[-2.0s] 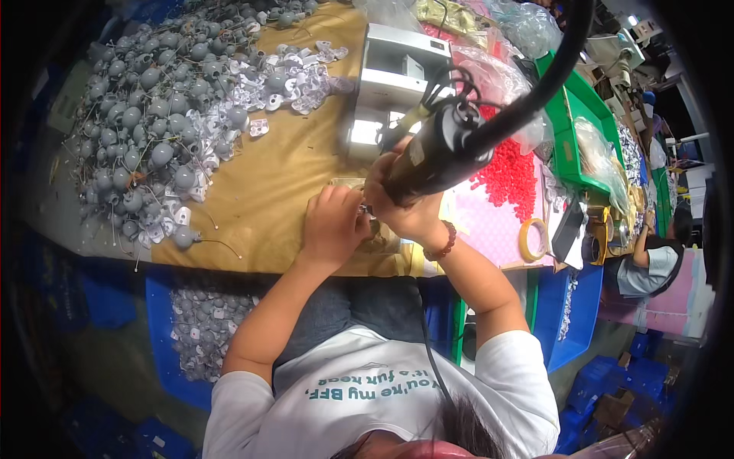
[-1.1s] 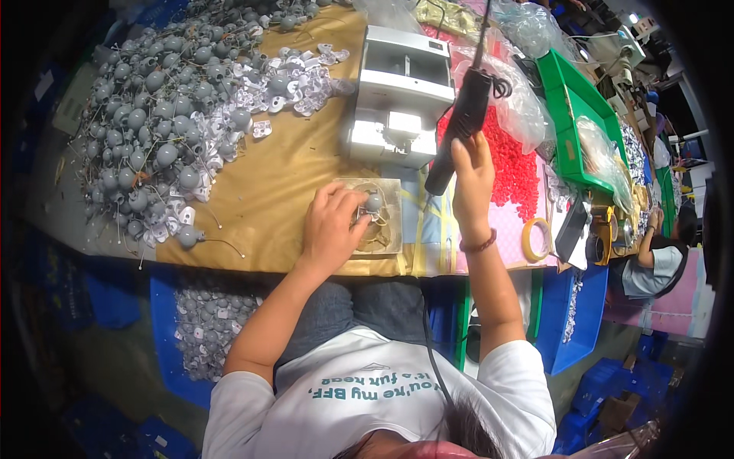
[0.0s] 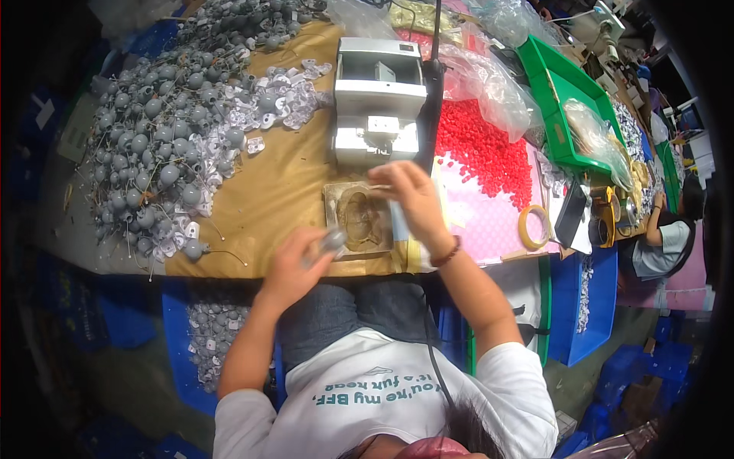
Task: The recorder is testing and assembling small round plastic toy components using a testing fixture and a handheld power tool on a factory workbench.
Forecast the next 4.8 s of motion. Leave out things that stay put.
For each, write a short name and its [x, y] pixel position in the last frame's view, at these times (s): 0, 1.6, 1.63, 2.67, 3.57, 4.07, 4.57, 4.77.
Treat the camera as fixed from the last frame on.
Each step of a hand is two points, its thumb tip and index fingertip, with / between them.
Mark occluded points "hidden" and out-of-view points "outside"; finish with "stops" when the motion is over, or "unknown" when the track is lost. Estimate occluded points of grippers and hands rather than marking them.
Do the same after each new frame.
gray plastic ball with wire: [268, 101] [268, 101] [268, 101] [268, 101] [268, 101] [253, 79] [316, 240] [325, 248]
small white plastic plate: hidden hidden hidden [270, 203] [353, 211] stops
left hand: [325, 258]/[321, 235] [266, 175]/[267, 168] [269, 179]/[269, 172] [270, 215]/[269, 197] [291, 138]/[293, 113] [255, 96]/[255, 63] [286, 215]/[335, 222] [335, 247]/[340, 236]
right hand: [392, 167]/[379, 170] [437, 176]/[438, 168] [437, 176]/[438, 169] [438, 174]/[440, 168] [362, 224]/[360, 215] [373, 212]/[370, 199] [365, 233]/[346, 209] [371, 228]/[359, 217]

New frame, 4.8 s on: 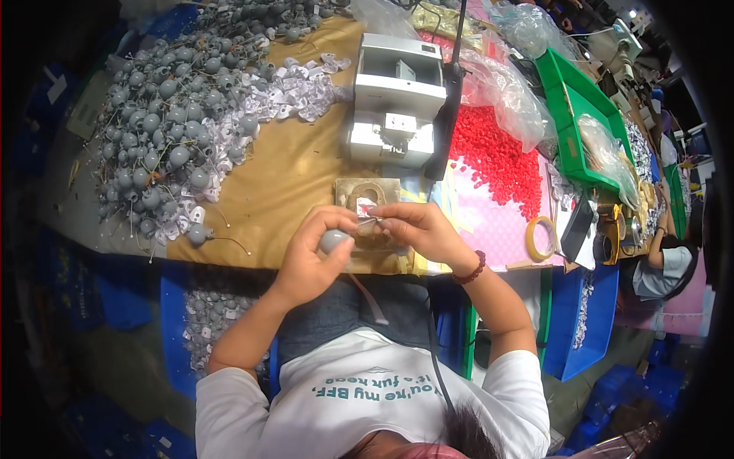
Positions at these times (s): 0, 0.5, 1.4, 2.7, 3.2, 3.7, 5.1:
black electric screwdriver: [445, 118] [445, 118] [445, 118] [445, 118] [445, 118] [445, 118] [425, 94]
gray plastic ball with wire: [334, 242] [356, 247] hidden [373, 197] stops
left hand: [344, 242]/[350, 231] [364, 251]/[363, 239] [358, 232]/[369, 211] [357, 230]/[364, 217] [365, 218]/[367, 195] stops
right hand: [381, 226]/[370, 214] [380, 226]/[370, 210] [422, 227]/[415, 206] [374, 210]/[382, 192] [374, 207]/[381, 180] [392, 205]/[395, 195] [370, 119]/[392, 85]

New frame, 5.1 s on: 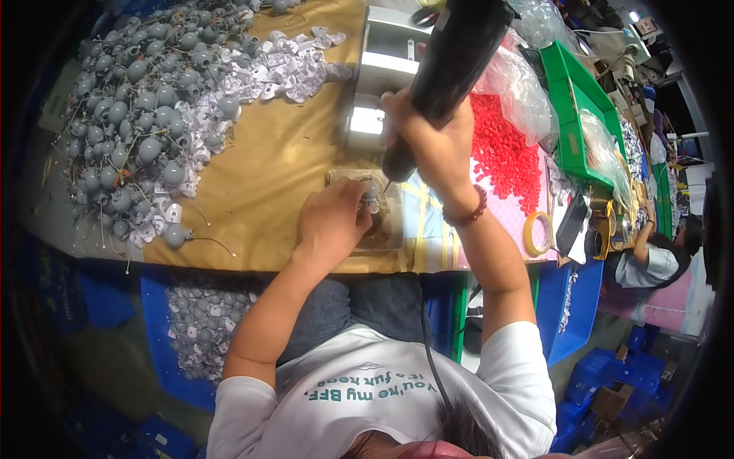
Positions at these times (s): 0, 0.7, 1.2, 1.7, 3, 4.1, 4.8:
black electric screwdriver: [442, 80] [444, 127] [439, 128] [430, 170] [453, 110] stops
gray plastic ball with wire: [370, 192] hidden hidden hidden [369, 198] [194, 325] hidden
small white plastic plate: [370, 204] [368, 198] hidden hidden hidden [199, 324] hidden
left hand: [365, 210]/[362, 189] [363, 211]/[364, 189] [363, 213]/[363, 189] [363, 212]/[361, 192] [366, 216]/[363, 194] [208, 329]/[193, 317] [211, 278]/[208, 268]
right hand: [379, 107]/[405, 68] [376, 156]/[389, 144] [374, 160]/[386, 154] [373, 192]/[387, 152] [386, 182]/[385, 170] [468, 155]/[462, 149] [468, 156]/[466, 146]

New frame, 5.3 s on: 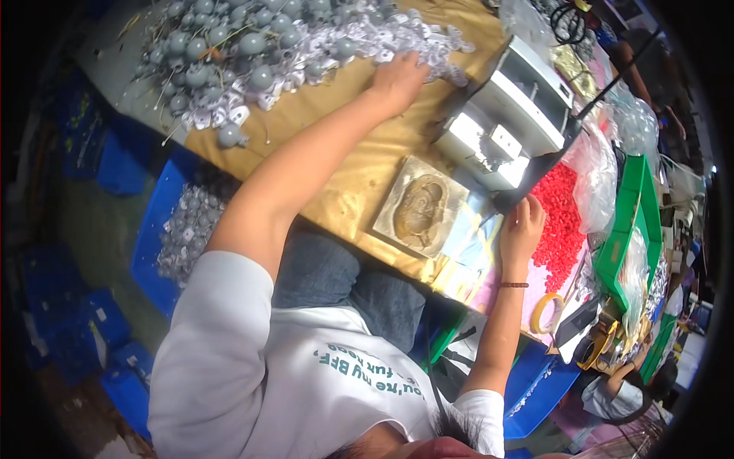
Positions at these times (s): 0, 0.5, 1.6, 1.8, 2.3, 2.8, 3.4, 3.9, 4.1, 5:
gray plastic ball with wire: [343, 49] [343, 49] [343, 49] [343, 49] [343, 49] [377, 35] [406, 240] [359, 202] [340, 158] [321, 133]
small white plastic plate: hidden [357, 143] [354, 142] [401, 183] [426, 200] stops
left hand: [419, 84]/[424, 74] [347, 161]/[353, 149] [345, 158]/[350, 147] [387, 198]/[388, 187] [392, 142]/[410, 118] [375, 47]/[388, 21] [397, 264]/[432, 229] [372, 218]/[381, 187] [353, 175]/[356, 145] [331, 147]/[336, 122]
right hand: [517, 211]/[522, 199] [517, 208]/[521, 202] [526, 213]/[530, 207] [535, 217]/[540, 205] [429, 214]/[433, 205] [425, 217]/[428, 204] [451, 234]/[446, 209] [427, 207]/[423, 194] [408, 152]/[405, 143] [369, 136]/[369, 131]

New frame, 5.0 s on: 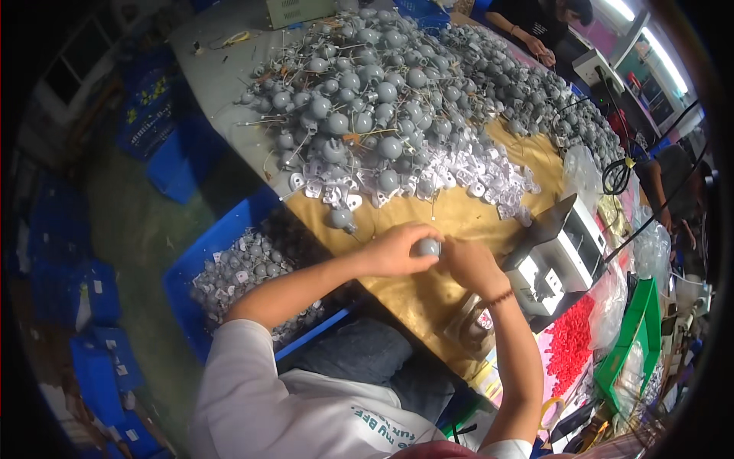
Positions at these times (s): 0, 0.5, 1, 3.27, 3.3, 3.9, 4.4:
gray plastic ball with wire: [427, 248] [454, 337] [453, 356] [525, 323] [524, 322] [492, 314] [498, 314]
left hand: [429, 260]/[437, 240] [451, 351]/[470, 333] [451, 372]/[466, 352] [465, 330]/[482, 320] [465, 330]/[481, 321] [468, 328]/[478, 321] [479, 322]/[493, 308]
right hand: [451, 254]/[452, 250] [489, 332]/[490, 327] [489, 353]/[492, 346] [517, 329]/[530, 314] [516, 329]/[529, 313] [486, 323]/[500, 311] [496, 320]/[518, 300]

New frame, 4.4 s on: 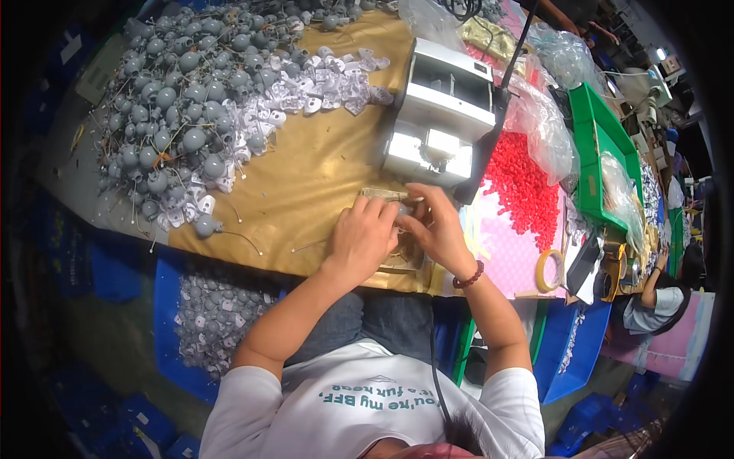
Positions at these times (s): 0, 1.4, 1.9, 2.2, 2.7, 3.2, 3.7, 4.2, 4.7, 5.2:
black electric screwdriver: [484, 143] [474, 98] [469, 151] [467, 174] [466, 182] [489, 154] [485, 143] stops
gray plastic ball with wire: [401, 211] hidden hidden hidden hidden [397, 210] [395, 213] [401, 213] [323, 271] hidden
small white plastic plate: hidden hidden [398, 216] [398, 218] [398, 222] [398, 225] [395, 226] [397, 227] [318, 281] hidden
left hand: [391, 230]/[394, 208] [390, 231]/[392, 209] [391, 231]/[390, 210] [391, 230]/[393, 211] [390, 230]/[390, 212] [389, 233]/[389, 215] [388, 231]/[390, 208] [389, 231]/[393, 211] [309, 283]/[311, 263] [245, 371]/[243, 367]
right hand: [407, 217]/[414, 184] [434, 107]/[456, 88] [410, 178]/[445, 123] [400, 198]/[431, 151] [402, 202]/[431, 158] [493, 171]/[508, 156] [402, 194]/[400, 190] [427, 172]/[420, 174] [487, 181]/[485, 176] [487, 192]/[487, 188]

